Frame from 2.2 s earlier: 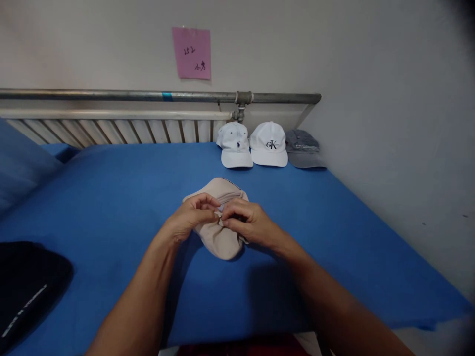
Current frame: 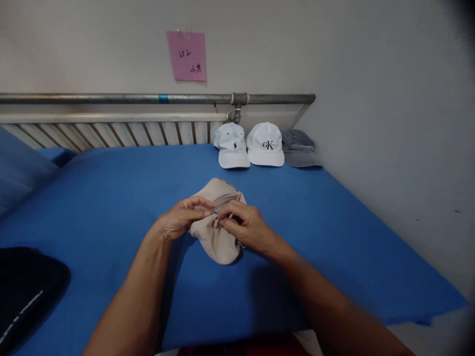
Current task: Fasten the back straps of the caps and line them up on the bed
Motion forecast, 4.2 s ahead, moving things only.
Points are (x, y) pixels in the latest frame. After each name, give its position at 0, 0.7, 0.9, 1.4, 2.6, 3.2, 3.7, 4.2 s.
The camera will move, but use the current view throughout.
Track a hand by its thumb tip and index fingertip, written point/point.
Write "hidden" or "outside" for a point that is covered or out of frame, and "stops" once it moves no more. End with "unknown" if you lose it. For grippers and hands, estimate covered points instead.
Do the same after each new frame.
left hand: (213, 215)/(212, 207) (215, 215)/(209, 208) (214, 210)/(212, 210) (210, 215)/(209, 208) (207, 212)/(201, 213) (219, 228)/(218, 227) (222, 229)/(221, 227) (212, 230)/(212, 237)
right hand: (221, 221)/(219, 222) (226, 219)/(221, 221) (223, 219)/(219, 216) (226, 225)/(223, 223) (230, 222)/(224, 224) (234, 220)/(229, 219) (231, 225)/(228, 219) (244, 222)/(245, 215)

